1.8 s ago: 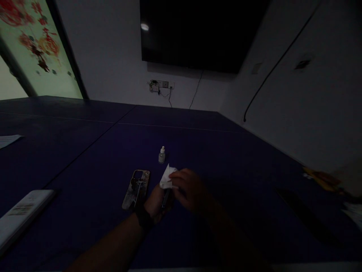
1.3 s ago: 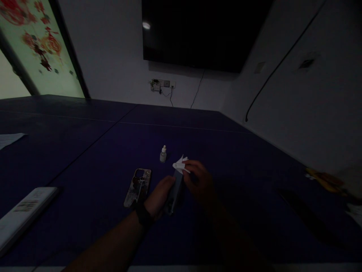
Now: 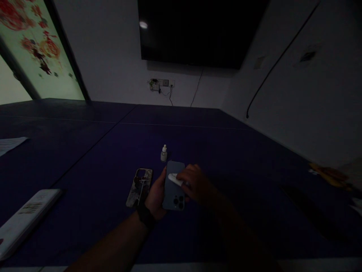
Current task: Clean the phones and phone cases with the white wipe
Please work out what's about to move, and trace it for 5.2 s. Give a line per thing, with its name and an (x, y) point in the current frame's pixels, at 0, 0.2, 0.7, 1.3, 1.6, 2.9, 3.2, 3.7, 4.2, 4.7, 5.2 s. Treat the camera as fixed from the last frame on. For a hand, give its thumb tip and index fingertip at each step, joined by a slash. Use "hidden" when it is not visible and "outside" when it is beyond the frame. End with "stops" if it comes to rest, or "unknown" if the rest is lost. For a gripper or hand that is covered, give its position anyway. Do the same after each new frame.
white wipe: (175, 179) (177, 172) (182, 166) (182, 164) (168, 184) (170, 182) (168, 199) (174, 179) (175, 196) (181, 174) (172, 203)
blue smartphone: (174, 186) (175, 187) (177, 189) (178, 190) (177, 190) (175, 187) (175, 183) (174, 187) (170, 184) (170, 181) (168, 181)
left hand: (168, 169)/(181, 172) (169, 170)/(183, 174) (172, 170)/(185, 173) (174, 172)/(186, 176) (171, 172)/(180, 172) (163, 169)/(175, 167) (164, 169)/(176, 167) (162, 168)/(176, 166) (159, 168)/(173, 166) (158, 167)/(170, 165) (157, 167)/(171, 163)
right hand: (179, 184)/(175, 181) (181, 178)/(176, 176) (183, 174)/(178, 173) (185, 170)/(180, 168) (173, 185)/(166, 182) (172, 193)/(166, 193) (173, 199)/(166, 200) (178, 191)/(169, 189) (182, 202)/(172, 201) (183, 178)/(181, 178) (178, 201)/(170, 204)

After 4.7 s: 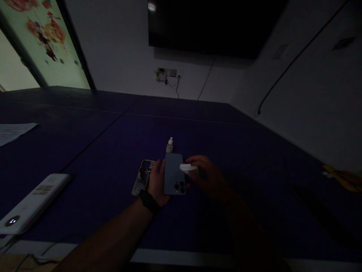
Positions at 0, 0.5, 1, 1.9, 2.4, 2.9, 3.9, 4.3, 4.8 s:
white wipe: (188, 168) (176, 195) (183, 184) (182, 186) (181, 182) (177, 177) (180, 181) (181, 182) (176, 185)
right hand: (189, 171)/(187, 171) (182, 194)/(174, 196) (185, 186)/(177, 189) (186, 186)/(180, 189) (185, 184)/(178, 187) (182, 181)/(175, 181) (183, 183)/(177, 184) (184, 184)/(177, 187) (182, 186)/(176, 188)

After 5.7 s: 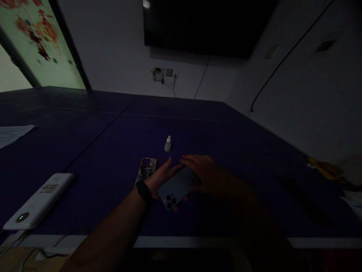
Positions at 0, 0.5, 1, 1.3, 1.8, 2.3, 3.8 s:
white wipe: (197, 170) (211, 179) (211, 179) (211, 179) (211, 179) (204, 176) (203, 157)
blue smartphone: (178, 187) (177, 196) (182, 167) (179, 170) (179, 173) stops
left hand: (174, 159)/(190, 169) (169, 157)/(190, 173) (145, 145)/(153, 150) (150, 150)/(154, 153) (150, 151)/(154, 153) (152, 146)/(157, 150) (136, 154)/(135, 146)
right hand: (189, 188)/(179, 165) (187, 207)/(173, 180) (176, 174)/(185, 171) (171, 176)/(181, 173) (171, 174)/(181, 173) (201, 176)/(200, 165) (210, 152)/(207, 152)

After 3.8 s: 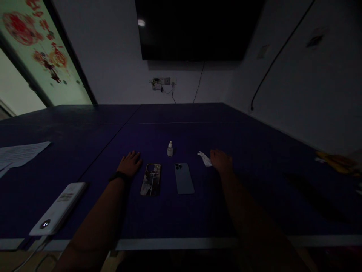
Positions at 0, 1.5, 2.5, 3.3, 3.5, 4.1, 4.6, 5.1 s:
blue smartphone: (184, 178) (184, 178) (186, 168) (177, 166) (178, 166) (168, 169) (169, 172) (170, 174)
patterned phone case: (151, 179) (151, 179) (156, 166) (163, 168) (163, 167) (166, 169) (168, 170) (170, 172)
left hand: (141, 161)/(139, 154) (141, 162)/(140, 156) (164, 171)/(155, 160) (160, 163)/(166, 160) (160, 162)/(168, 158) (164, 163)/(168, 158) (164, 170)/(168, 160) (164, 174)/(170, 163)
right hand: (212, 153)/(210, 154) (193, 157)/(197, 157) (181, 166)/(185, 160) (180, 155)/(169, 158) (181, 155)/(171, 159) (175, 162)/(170, 160) (177, 160)/(170, 155) (179, 163)/(172, 165)

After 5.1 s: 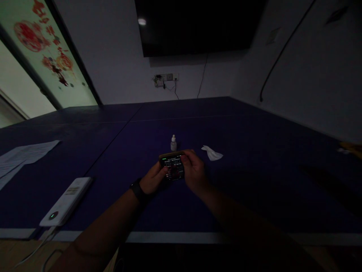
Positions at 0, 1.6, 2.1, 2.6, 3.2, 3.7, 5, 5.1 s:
blue smartphone: (173, 166) (177, 168) (172, 162) (175, 170) (174, 173) (173, 179) (174, 186) (174, 183)
patterned phone case: (173, 165) (178, 165) (173, 163) (175, 170) (175, 173) (174, 179) (176, 188) (176, 185)
left hand: (167, 167)/(173, 156) (153, 158)/(161, 153) (159, 152)/(163, 141) (167, 155)/(167, 146) (164, 181)/(169, 169) (164, 189)/(171, 175) (169, 192)/(175, 182) (169, 189)/(175, 180)
right hand: (182, 154)/(175, 157) (181, 151)/(169, 163) (168, 158)/(172, 152) (175, 155)/(176, 158) (183, 183)/(176, 173) (181, 188)/(174, 179) (177, 198)/(178, 188) (176, 194)/(178, 187)

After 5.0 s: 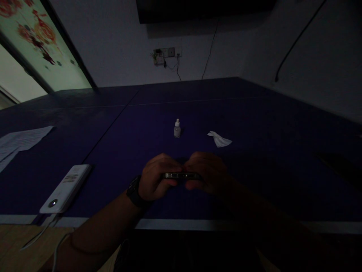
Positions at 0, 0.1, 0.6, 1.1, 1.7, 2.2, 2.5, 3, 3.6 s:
blue smartphone: (181, 176) (181, 173) (182, 161) (183, 151) (174, 142) (184, 153) (183, 150) (182, 162) (182, 167)
patterned phone case: (181, 176) (181, 173) (182, 161) (183, 151) (174, 140) (184, 153) (183, 150) (182, 162) (182, 167)
left hand: (176, 185)/(183, 173) (176, 180)/(182, 171) (178, 151)/(178, 147) (180, 154)/(183, 158) (164, 143)/(150, 127) (173, 156)/(175, 150) (175, 156)/(175, 153) (178, 154)/(172, 163) (173, 159)/(173, 166)
right hand: (186, 191)/(185, 178) (185, 186)/(186, 177) (186, 137)/(186, 146) (195, 129)/(188, 140) (190, 141)/(186, 136) (184, 165)/(183, 153) (186, 156)/(185, 147) (181, 150)/(188, 156) (181, 157)/(185, 155)

